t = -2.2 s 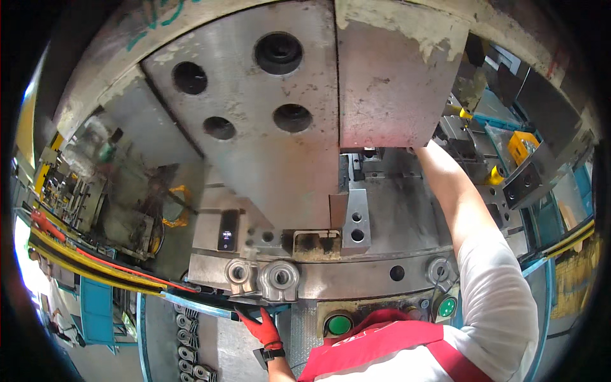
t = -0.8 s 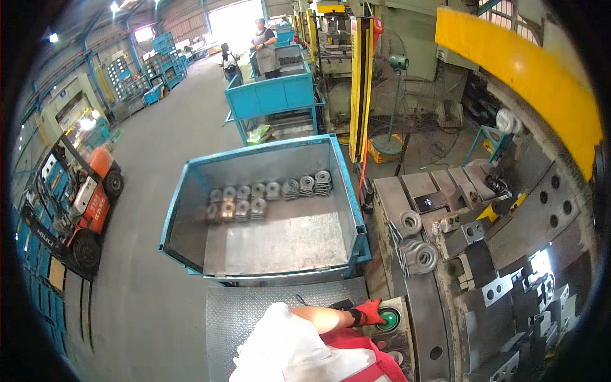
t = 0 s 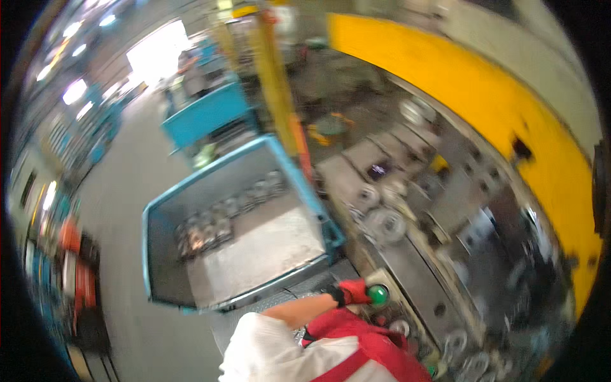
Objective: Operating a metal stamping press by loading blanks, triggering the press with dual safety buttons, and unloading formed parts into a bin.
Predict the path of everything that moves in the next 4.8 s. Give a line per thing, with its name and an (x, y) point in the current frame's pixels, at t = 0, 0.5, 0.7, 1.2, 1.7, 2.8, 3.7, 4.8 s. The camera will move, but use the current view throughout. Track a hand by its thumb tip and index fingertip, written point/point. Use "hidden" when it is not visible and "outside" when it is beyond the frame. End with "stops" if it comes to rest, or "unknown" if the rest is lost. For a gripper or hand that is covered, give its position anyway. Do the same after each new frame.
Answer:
stamped steel bracket with round hole: (540, 212) (540, 212) (534, 206) (538, 211) (426, 299) (371, 195) stops
stamped steel bracket with round hole: (457, 343) (457, 343) (457, 343) (457, 343) hidden (495, 332) hidden (534, 210)
left hand: (373, 304)/(368, 285) (524, 254)/(529, 220) (537, 224)/(532, 194) (533, 235)/(529, 230) (416, 324)/(426, 279) (371, 216)/(361, 182) (340, 222)/(327, 201) (369, 305)/(357, 284)
right hand: (419, 362)/(430, 361) (409, 373)/outside (404, 373)/outside (435, 363)/(455, 367) unknown

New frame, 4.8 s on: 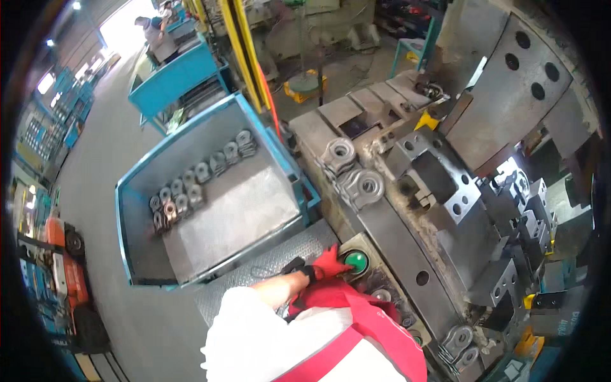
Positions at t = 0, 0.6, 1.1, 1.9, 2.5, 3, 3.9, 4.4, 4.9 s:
stamped steel bracket with round hole: (518, 183) (518, 183) (518, 183) (518, 183) (523, 159) (412, 238) (339, 148) stops
stamped steel bracket with round hole: (460, 338) (460, 338) (460, 338) (460, 338) (460, 338) (461, 333) (516, 243) (517, 217) (516, 195)
left hand: (346, 270)/(332, 248) (349, 264)/(333, 239) (342, 264)/(330, 241) (514, 209)/(513, 173) (520, 179)/(516, 145) (395, 261)/(408, 211) (342, 166)/(326, 135) (311, 178)/(296, 156) (316, 192)/(303, 174)
right hand: (416, 344)/(426, 349) (403, 340)/(419, 348) (400, 338)/(417, 345) (395, 338)/(413, 347) (418, 348)/(426, 353) (445, 336)/(473, 337) (504, 256)/(530, 244) (511, 175)/(531, 184) (509, 188)/(527, 194)

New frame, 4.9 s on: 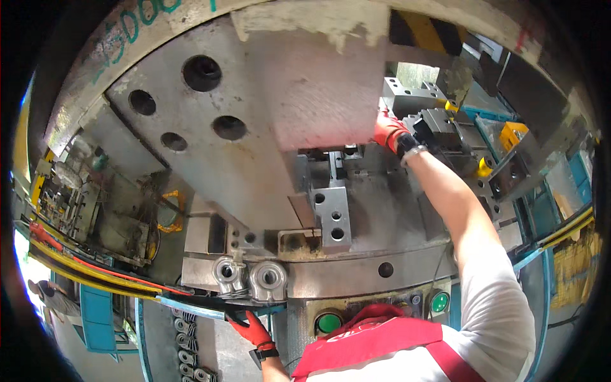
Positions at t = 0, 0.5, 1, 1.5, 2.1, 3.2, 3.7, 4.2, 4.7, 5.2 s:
stamped steel bracket with round hole: (397, 132) (380, 115) hidden hidden hidden (383, 94) (376, 291) (309, 269) (312, 274) (312, 274)
stamped steel bracket with round hole: (470, 257) (470, 257) (470, 257) (470, 257) (470, 257) (470, 257) (468, 251) (463, 265) (417, 154) (382, 105)
left hand: (253, 302)/(232, 299) (332, 314)/(309, 306) (338, 310)/(313, 306) (334, 313)/(311, 308) (338, 319)/(317, 308) (397, 112)/(366, 91) (383, 313)/(352, 275) (325, 282)/(294, 261) (327, 302)/(302, 287) (280, 322)/(257, 315)
right hand: (385, 125)/(406, 106) (459, 285)/(472, 274) (441, 284)/(454, 271) (436, 295)/(452, 280) (431, 305)/(451, 290) (464, 275)/(486, 264) (462, 267)/(481, 239) (459, 288)/(476, 253) (424, 190)/(440, 146) (372, 118)/(391, 106)

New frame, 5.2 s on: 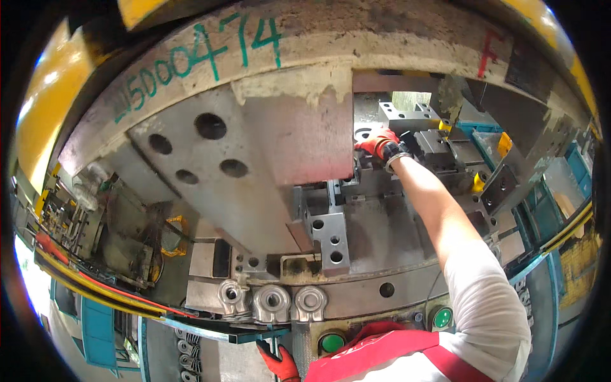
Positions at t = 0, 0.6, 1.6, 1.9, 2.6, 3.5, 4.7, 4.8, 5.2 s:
stamped steel bracket with round hole: (366, 136) (365, 142) (351, 139) hidden hidden (349, 140) (306, 295) (309, 292) (309, 299)
stamped steel bracket with round hole: (469, 267) (469, 267) (469, 267) (469, 267) (469, 267) (469, 267) (461, 278) (458, 282) (405, 180)
left hand: (282, 348)/(259, 342) (286, 345)/(266, 340) (320, 346)/(299, 341) (320, 345)/(299, 341) (326, 346)/(302, 339) (375, 150)/(354, 135) (322, 306)/(290, 288) (324, 305)/(292, 287) (313, 321)/(289, 308)
right hand: (355, 150)/(372, 136) (354, 162)/(378, 141) (429, 322)/(449, 310) (430, 320)/(449, 309) (431, 319)/(449, 309) (432, 323)/(451, 315) (460, 296)/(477, 262) (456, 303)/(471, 265) (407, 209)/(422, 165)

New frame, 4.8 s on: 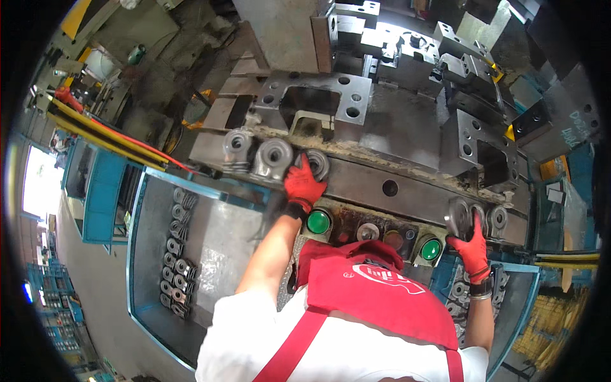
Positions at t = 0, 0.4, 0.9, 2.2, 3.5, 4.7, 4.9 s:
stamped steel bracket with round hole: (460, 218) (442, 81) hidden (406, 44) hidden (425, 54) (399, 100)
left hand: (324, 184)/(299, 154) (308, 189)/(289, 168) (254, 207)/(241, 198) (307, 231)/(289, 222) (323, 224)/(305, 208) (440, 80)/(403, 33) (412, 137)/(379, 74)
right hand: (451, 238)/(478, 208) (436, 102)/(462, 74) (402, 47)/(419, 38) (418, 256)/(441, 252) (418, 255)/(440, 250) (466, 235)/(484, 229) (460, 227)/(483, 222)

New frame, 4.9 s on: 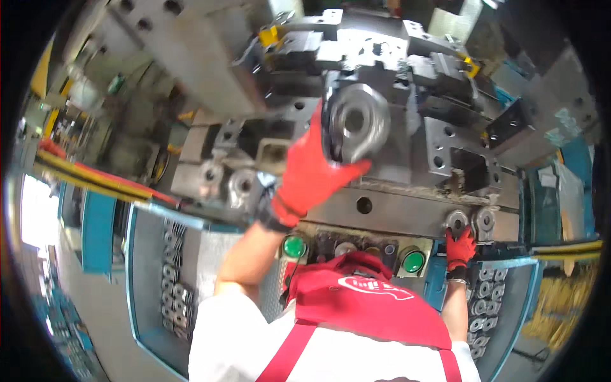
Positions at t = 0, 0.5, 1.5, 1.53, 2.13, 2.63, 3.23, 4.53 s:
stamped steel bracket with round hole: (355, 121) (284, 197) stops
stamped steel bracket with round hole: (457, 223) (451, 221) (382, 43) (383, 41) (380, 46) stops
left hand: (368, 164)/(327, 98) (298, 217)/(261, 190) (237, 217)/(219, 205) (231, 219)/(212, 209) (218, 224)/(205, 220) (279, 252)/(273, 241) (291, 249)/(277, 240) (354, 161)/(342, 123)
right hand: (446, 234)/(471, 226) (440, 235)/(467, 216) (374, 57)/(406, 35) (373, 55)/(405, 34) (361, 56)/(381, 48) (420, 244)/(441, 231) (406, 260)/(432, 253) (406, 259)/(430, 251)

